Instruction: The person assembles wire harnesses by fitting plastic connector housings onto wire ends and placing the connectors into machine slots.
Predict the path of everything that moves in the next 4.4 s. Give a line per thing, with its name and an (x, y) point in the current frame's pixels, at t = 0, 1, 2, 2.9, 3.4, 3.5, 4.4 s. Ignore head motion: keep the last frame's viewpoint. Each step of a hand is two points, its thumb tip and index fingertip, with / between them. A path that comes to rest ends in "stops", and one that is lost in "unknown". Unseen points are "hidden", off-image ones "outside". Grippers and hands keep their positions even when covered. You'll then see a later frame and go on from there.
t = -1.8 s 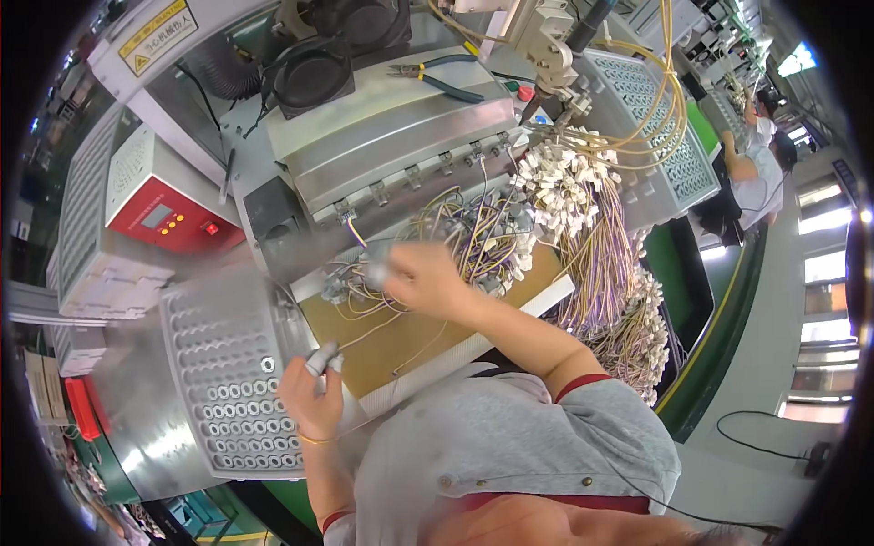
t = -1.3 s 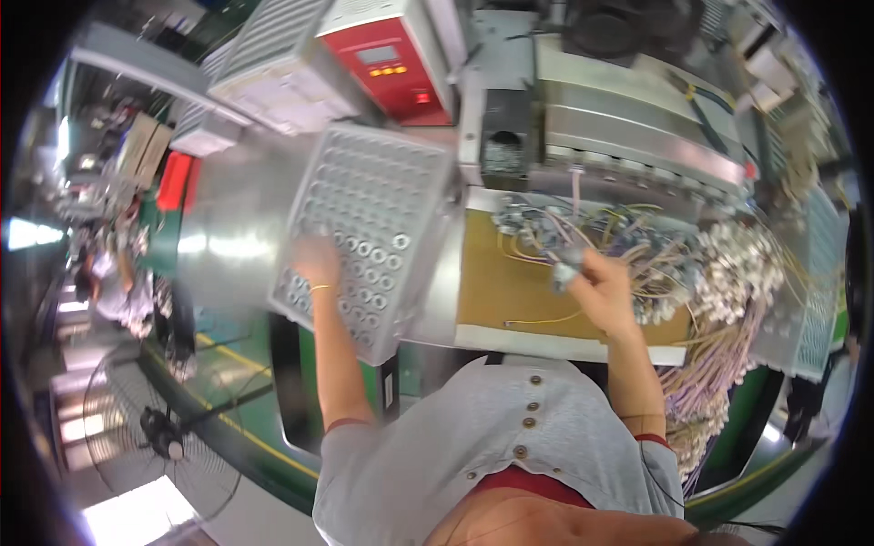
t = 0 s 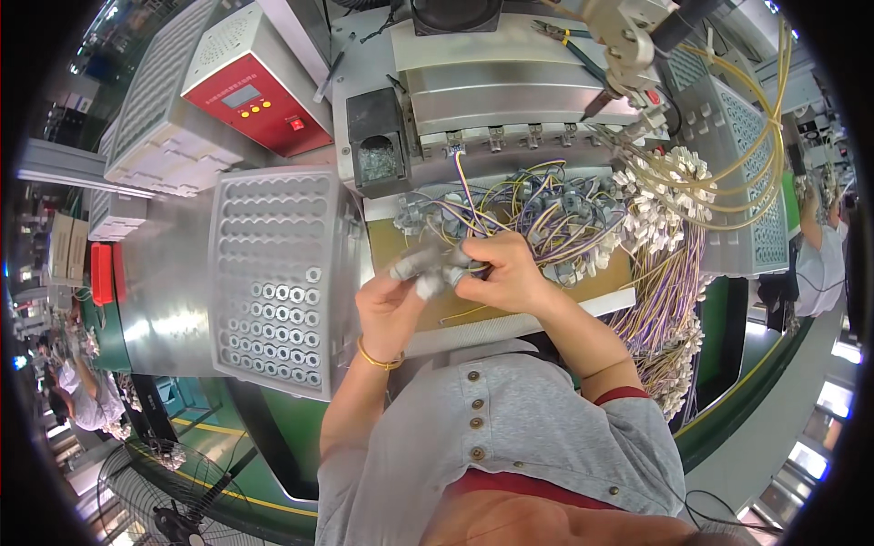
single wire harness: (464, 265) (513, 188) hidden (498, 177) stops
single wire harness: hidden hidden (511, 245) (492, 256) (490, 255) (491, 250) (529, 186)
grey plastic connector housing: (429, 263) (506, 159) hidden hidden hidden hidden hidden
grey plastic connector housing: hidden hidden (320, 260) (459, 261) (468, 256) (466, 249) (533, 153)
left hand: (433, 279)/(426, 245) (449, 322)/(451, 305) (336, 275)/(324, 259) (461, 274)/(456, 240) (461, 265)/(465, 245) (446, 250)/(458, 235) (447, 287)/(449, 274)
right hand: (458, 274)/(473, 269) (517, 167)/(530, 174) (510, 258)/(501, 243) (487, 261)/(483, 240) (484, 275)/(484, 270) (482, 265)/(479, 258) (543, 157)/(537, 160)

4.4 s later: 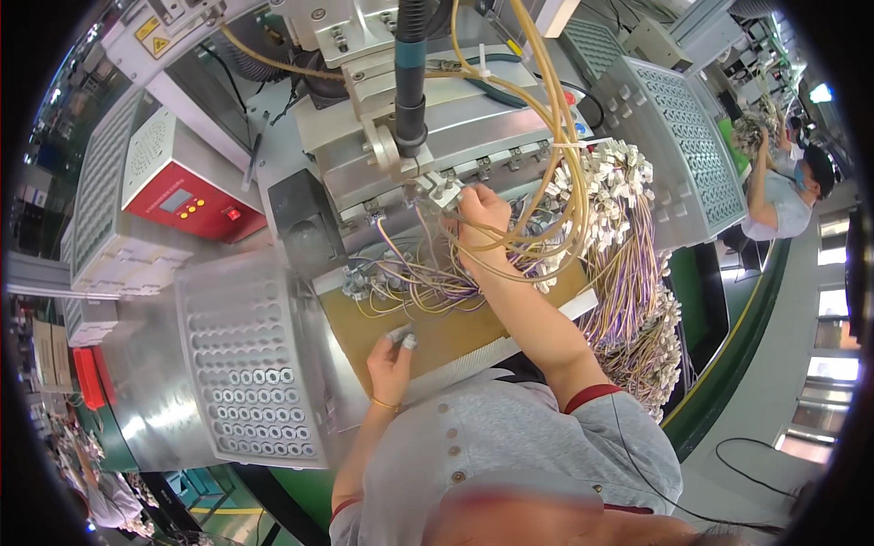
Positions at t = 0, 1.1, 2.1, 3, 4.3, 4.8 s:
right hand: (464, 197)/(460, 201) (750, 521)/(740, 522) (453, 367)/(446, 355) (440, 354)/(440, 345) (578, 128)/(585, 119) (567, 128)/(572, 119)

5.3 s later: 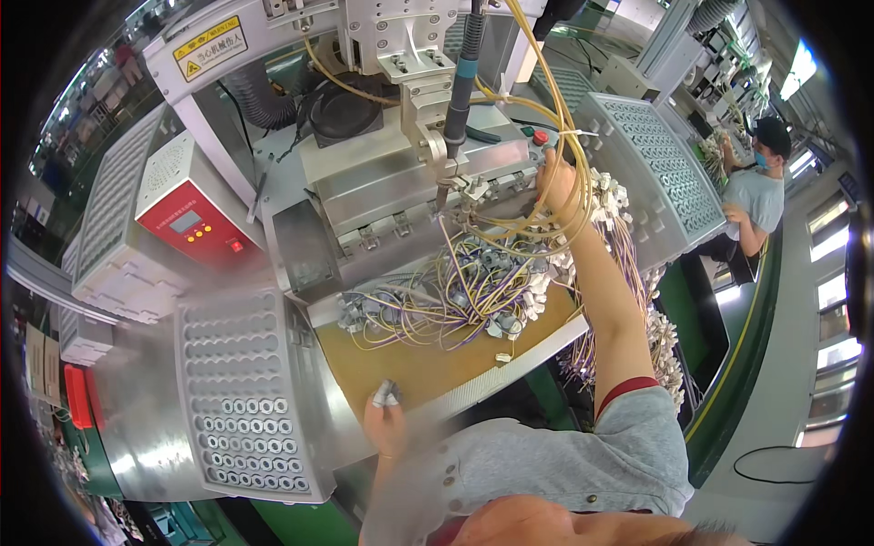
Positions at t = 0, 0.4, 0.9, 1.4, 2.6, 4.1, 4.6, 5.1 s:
wire harness bundle with grey housings: (451, 293) (451, 293) (446, 306) (470, 311) outside hidden hidden hidden
purple and yellow wire bundle with white plugs: hidden hidden hidden hidden hidden (756, 297) (620, 356) (449, 330)
left hand: (389, 397)/(385, 383) (400, 396)/(390, 381) (452, 332)/(454, 317) (423, 308)/(443, 296) outside (539, 410)/(550, 362) (499, 416)/(504, 372) (385, 326)/(386, 325)
right hand: (544, 166)/(548, 155) (547, 166)/(552, 157) (463, 278)/(465, 274) (506, 361)/(509, 304) (527, 271)/(528, 257) (775, 301)/(776, 280) (597, 350)/(597, 330) (465, 434)/(453, 426)

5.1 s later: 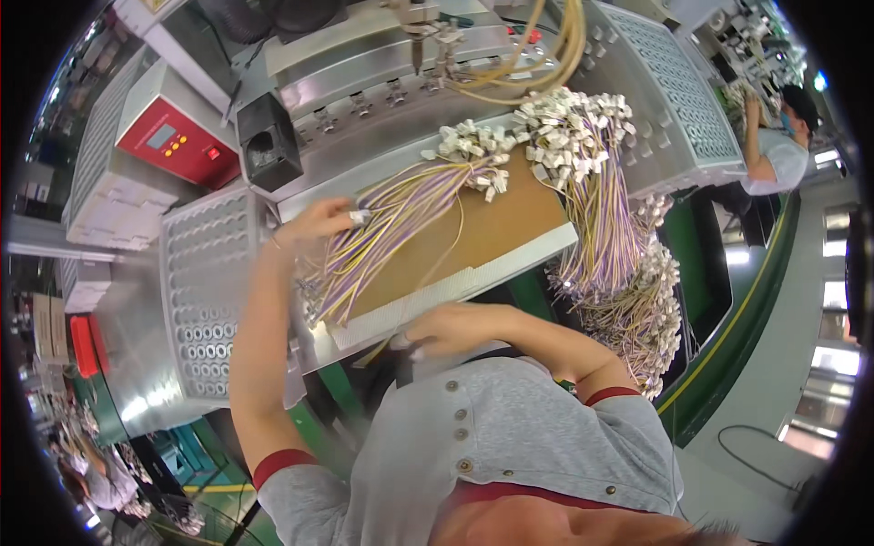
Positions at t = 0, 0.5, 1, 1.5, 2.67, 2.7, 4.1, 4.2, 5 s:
purple and yellow wire bundle with white plugs: (403, 212) (383, 216) (380, 209) stops
single wire harness: hidden hidden hidden (374, 207) (353, 212) (354, 212) (388, 208) (399, 192) (436, 161)
grey plastic connector housing: hidden hidden hidden hidden hidden hidden (337, 194) (349, 180) (443, 100)
left hand: (350, 217)/(355, 218) (416, 298)/(415, 272) (378, 294)/(366, 272) (332, 257)/(322, 239) (209, 315)/(195, 310) (216, 306)/(202, 297) (340, 223)/(347, 202) (344, 219)/(352, 193) (333, 224)/(327, 207)
right hand: (430, 338)/(418, 329) (455, 194)/(421, 186) (423, 206)/(408, 186) (387, 213)/(377, 207) (367, 215)/(367, 211) (367, 216)/(368, 212) (376, 215)/(372, 208) (395, 192)/(388, 186) (464, 111)/(463, 106)

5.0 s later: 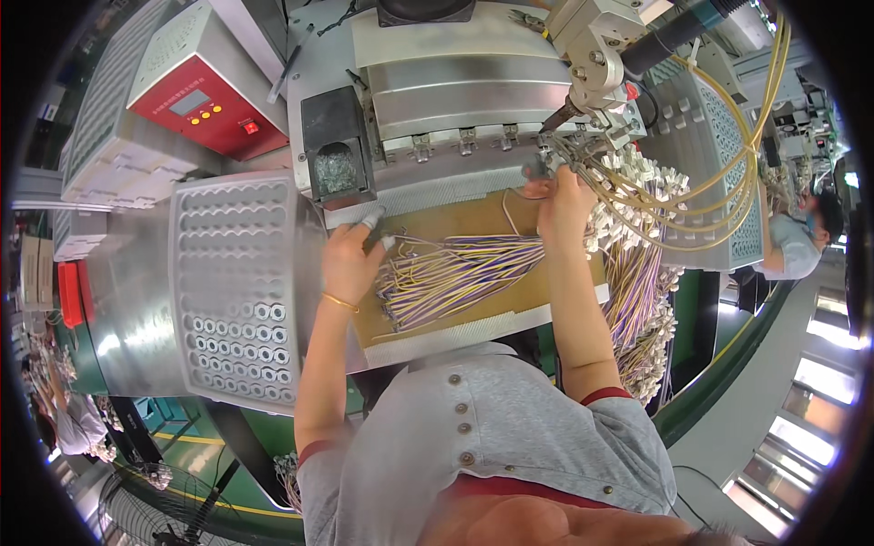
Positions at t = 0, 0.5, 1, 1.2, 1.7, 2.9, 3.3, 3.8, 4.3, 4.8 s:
single wire harness: hidden (426, 252) (435, 243) (434, 247) (462, 263) (532, 209) stops
single wire harness: hidden hidden hidden hidden hidden hidden hidden (418, 255) (438, 256) (445, 261)
grey plastic connector housing: hidden hidden hidden (297, 270) (429, 270) (568, 151) hidden hidden hidden hidden
left hand: (380, 237)/(376, 217) (392, 270)/(396, 251) (229, 312)/(214, 305) (305, 280)/(293, 254) (430, 287)/(424, 251) (416, 279)/(424, 259) (369, 283)/(367, 262) (244, 314)/(226, 310) (406, 290)/(396, 249) (417, 295)/(405, 253)
right hand: (554, 161)/(553, 153) (453, 272)/(447, 253) (455, 258)/(447, 252) (447, 262)/(443, 254) (456, 277)/(463, 266) (584, 150)/(577, 157) (527, 221)/(528, 213) (439, 269)/(431, 262) (440, 271)/(441, 269) (444, 274)/(453, 273)

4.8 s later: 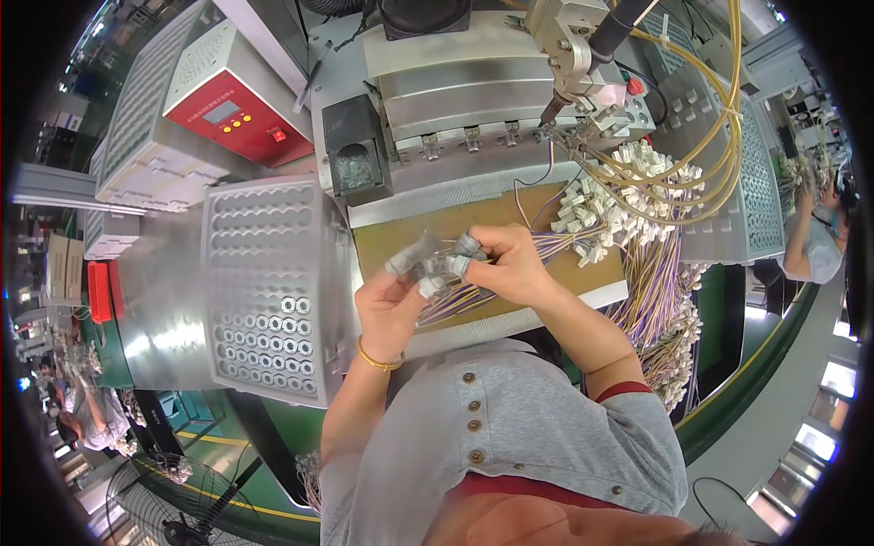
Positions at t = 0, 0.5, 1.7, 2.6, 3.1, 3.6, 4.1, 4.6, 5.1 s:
single wire harness: (459, 251) (467, 260) (594, 180) hidden hidden hidden hidden hidden hidden
single wire harness: hidden hidden hidden (434, 235) (433, 243) (451, 261) (451, 242) (464, 190) (451, 180)
grey plastic connector housing: (427, 265) (439, 266) (607, 140) hidden hidden hidden hidden hidden hidden
grey plastic connector housing: hidden hidden hidden hidden (396, 264) (422, 268) (423, 247) (452, 164) (441, 150)
left hand: (433, 283)/(422, 244) (443, 288)/(435, 251) (424, 269)/(433, 251) (284, 302)/(267, 299) (389, 271)/(380, 243) (422, 279)/(411, 244) (411, 259)/(418, 231) (436, 276)/(434, 264) (413, 230)/(407, 225)
right hand: (459, 263)/(467, 263) (467, 272)/(471, 268) (607, 141)/(599, 146) (454, 243)/(449, 237) (440, 251)/(441, 245) (447, 268)/(452, 262) (433, 246)/(438, 244) (457, 170)/(471, 183) (453, 159)/(446, 170)

